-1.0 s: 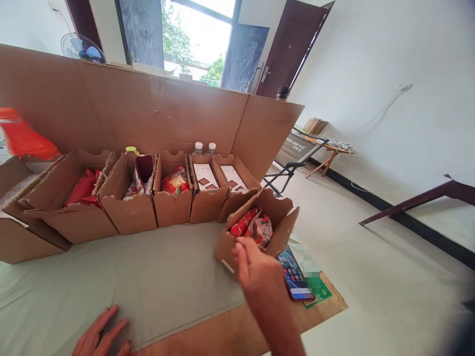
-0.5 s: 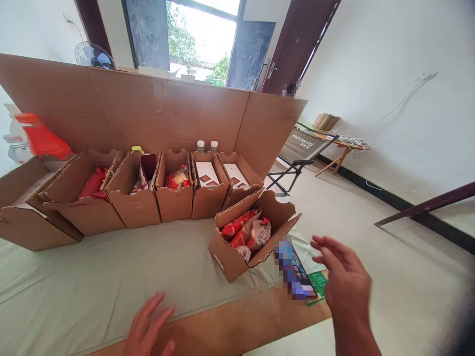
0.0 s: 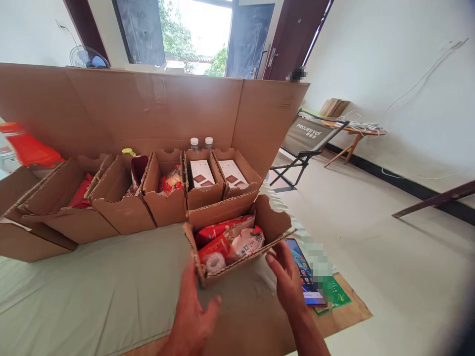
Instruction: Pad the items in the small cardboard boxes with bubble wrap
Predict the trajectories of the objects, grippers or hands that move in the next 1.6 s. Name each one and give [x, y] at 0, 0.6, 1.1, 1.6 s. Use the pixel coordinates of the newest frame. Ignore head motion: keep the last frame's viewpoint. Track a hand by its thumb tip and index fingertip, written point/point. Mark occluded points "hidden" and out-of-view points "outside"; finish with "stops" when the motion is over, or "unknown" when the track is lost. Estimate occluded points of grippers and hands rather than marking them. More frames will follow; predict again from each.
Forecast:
small cardboard box with red and pink snack packets: [236, 240] [185, 236] [187, 238] [197, 256]
bunch of small bubble wrap pieces: [215, 263] [158, 258] [161, 260] [164, 275]
left hand: [213, 291]/[196, 255] [147, 277]/[140, 257] [157, 278]/[153, 262] [161, 290]/[168, 294]
right hand: [267, 253]/[269, 235] [229, 263]/[233, 243] [217, 263]/[221, 246] [226, 285]/[227, 276]

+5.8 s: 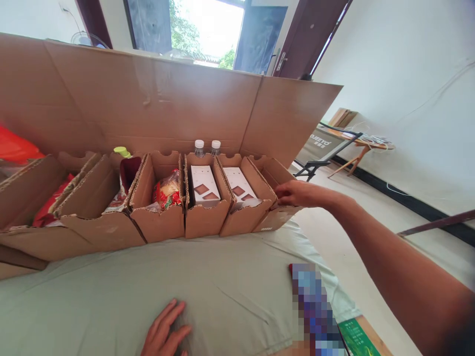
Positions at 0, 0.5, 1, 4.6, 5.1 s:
bunch of small bubble wrap pieces: hidden hidden [294, 192] [133, 326] [135, 328]
right hand: [281, 202]/[277, 204] [275, 205]/[274, 204] [300, 185]/[302, 189] unknown

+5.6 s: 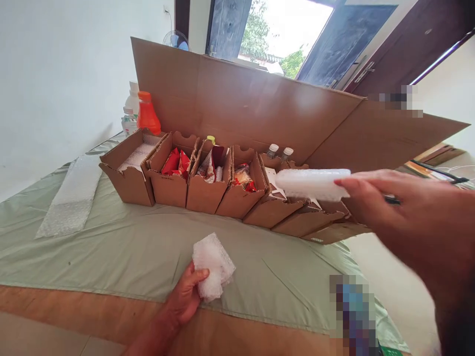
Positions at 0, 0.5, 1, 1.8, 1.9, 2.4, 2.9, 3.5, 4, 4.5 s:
bunch of small bubble wrap pieces: [212, 264] [198, 254] [198, 254] [195, 255] [196, 252] [182, 247] [176, 239] [179, 241] [169, 238] [149, 244]
small rolled bubble wrap piece: [219, 174] [219, 174] [219, 174] [219, 174] [219, 174] [219, 174] hidden hidden [175, 226] hidden
left hand: [210, 269]/[212, 259] [197, 262]/[198, 246] [192, 261]/[198, 251] [192, 259]/[199, 248] [193, 259]/[199, 246] [181, 255]/[185, 249] [172, 245]/[180, 246] [174, 246]/[182, 245] unknown

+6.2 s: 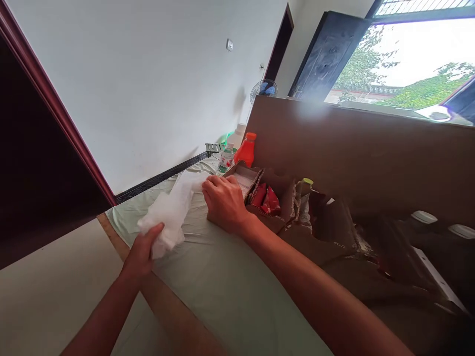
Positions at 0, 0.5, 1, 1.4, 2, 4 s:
bunch of small bubble wrap pieces: [163, 222] [184, 205] stops
large clear bubble wrap sheet: [243, 182] [243, 182] [243, 182] [243, 182] [243, 182] [241, 109]
left hand: [165, 220]/[167, 218] [182, 213]/[160, 199] [175, 216]/[162, 204] [178, 220]/[169, 204] [194, 202]/[195, 193] [223, 118]/[221, 116]
right hand: [207, 188]/[205, 190] [208, 239]/[203, 244] [185, 222]/[188, 208] [203, 254]/[197, 236] [203, 259]/[197, 252] [201, 260]/[196, 259]

